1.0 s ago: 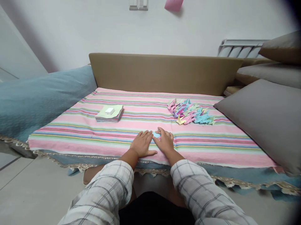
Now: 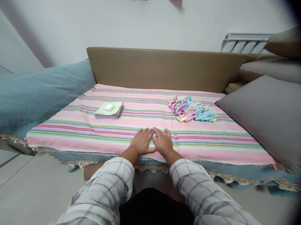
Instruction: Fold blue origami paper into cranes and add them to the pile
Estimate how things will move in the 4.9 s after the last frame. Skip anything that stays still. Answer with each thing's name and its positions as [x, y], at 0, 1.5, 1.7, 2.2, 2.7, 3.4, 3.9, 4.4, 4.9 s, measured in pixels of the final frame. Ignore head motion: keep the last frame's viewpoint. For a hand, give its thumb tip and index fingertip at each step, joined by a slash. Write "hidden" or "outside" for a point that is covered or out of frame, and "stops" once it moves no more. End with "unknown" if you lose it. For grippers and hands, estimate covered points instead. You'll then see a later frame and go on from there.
left hand: [156, 149]/[154, 132] [151, 150]/[149, 137] [149, 151]/[147, 137] [138, 139]/[138, 133] [158, 151]/[157, 135] [150, 137]/[151, 131] [151, 137]/[151, 134] [151, 136]/[149, 137] [151, 136]/[149, 137]
right hand: [154, 136]/[153, 128] [158, 132]/[158, 128] [158, 132]/[158, 128] [159, 133]/[157, 128] [168, 136]/[167, 128] [159, 136]/[156, 134] [158, 136]/[157, 135] stops

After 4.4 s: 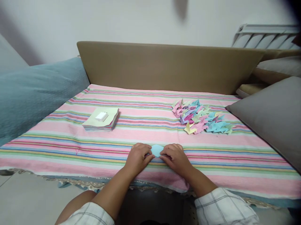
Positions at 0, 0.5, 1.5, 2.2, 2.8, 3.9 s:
left hand: [154, 156]/[151, 156] [153, 156]/[151, 157] [153, 155]/[151, 156] [154, 154]/[151, 156] [153, 154]/[150, 155] [151, 153]/[157, 154]
right hand: [161, 156]/[161, 156] [161, 156]/[161, 156] [159, 157]/[158, 154] [159, 152]/[160, 155] [159, 152]/[161, 153] [162, 152]/[160, 148]

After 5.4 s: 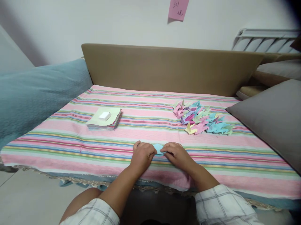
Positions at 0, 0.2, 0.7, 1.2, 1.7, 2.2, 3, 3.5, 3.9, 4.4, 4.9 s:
left hand: [154, 152]/[156, 155] [154, 153]/[156, 155] [153, 153]/[158, 152] [156, 153]/[159, 152] [157, 152]/[158, 151] [154, 155]/[160, 155] [149, 156]/[152, 154] [148, 152]/[150, 148] [151, 148]/[152, 149] [161, 152]/[157, 144] [152, 152]/[153, 136]
right hand: [165, 153]/[160, 151] [166, 153]/[160, 151] [163, 152]/[161, 152] [163, 152]/[161, 153] [164, 152]/[159, 151] [167, 156]/[160, 154] [168, 157]/[161, 153] [163, 157]/[160, 152] [160, 156]/[160, 152] [160, 149]/[160, 152] [162, 152]/[161, 145]

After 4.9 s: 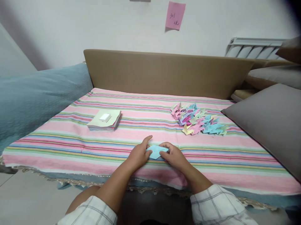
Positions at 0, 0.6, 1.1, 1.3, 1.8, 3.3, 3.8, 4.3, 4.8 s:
left hand: [150, 151]/[152, 136] [152, 159]/[153, 157] [152, 154]/[151, 157] [152, 153]/[150, 156] [150, 154]/[152, 154] [153, 156]/[153, 153] [153, 157]/[153, 155] [152, 152]/[153, 151] [153, 154]/[153, 155]
right hand: [160, 152]/[159, 145] [159, 158]/[158, 157] [158, 154]/[159, 157] [159, 153]/[159, 156] [159, 154]/[159, 152] [158, 155]/[156, 154] [157, 158]/[156, 155] [158, 151]/[156, 150] [157, 152]/[157, 152]

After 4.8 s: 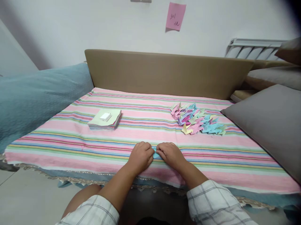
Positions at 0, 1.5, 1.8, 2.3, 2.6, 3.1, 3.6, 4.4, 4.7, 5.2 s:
left hand: [153, 152]/[152, 154] [154, 163]/[158, 157] [154, 166]/[159, 156] [162, 173]/[162, 159] [158, 169]/[161, 160] [153, 159]/[158, 155] [154, 167]/[159, 156] [149, 165]/[152, 156] [148, 160]/[147, 155] [157, 160]/[156, 160]
right hand: [157, 151]/[157, 151] [155, 148]/[154, 149] [162, 150]/[158, 146] [162, 154]/[158, 152] [162, 153]/[159, 153] [159, 154]/[158, 153] [158, 154]/[156, 150] [162, 166]/[159, 153] [161, 163]/[159, 153] [161, 160]/[159, 158]

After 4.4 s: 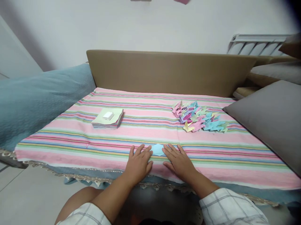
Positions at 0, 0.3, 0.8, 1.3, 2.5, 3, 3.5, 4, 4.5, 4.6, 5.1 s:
left hand: [151, 162]/[154, 153] [150, 157]/[150, 152] [159, 157]/[158, 157] [158, 153]/[157, 155] [157, 153]/[157, 149] [157, 152]/[158, 151] [157, 153]/[159, 151] [157, 153]/[159, 154] [156, 152]/[158, 154] [157, 153]/[158, 155] [158, 155]/[159, 153]
right hand: [164, 162]/[161, 150] [164, 160]/[161, 150] [163, 156]/[161, 155] [162, 153]/[161, 154] [161, 152]/[160, 149] [161, 152]/[159, 150] [160, 152]/[159, 151] [162, 153]/[160, 153] [164, 156]/[160, 155] [164, 156]/[159, 156] [168, 157]/[161, 155]

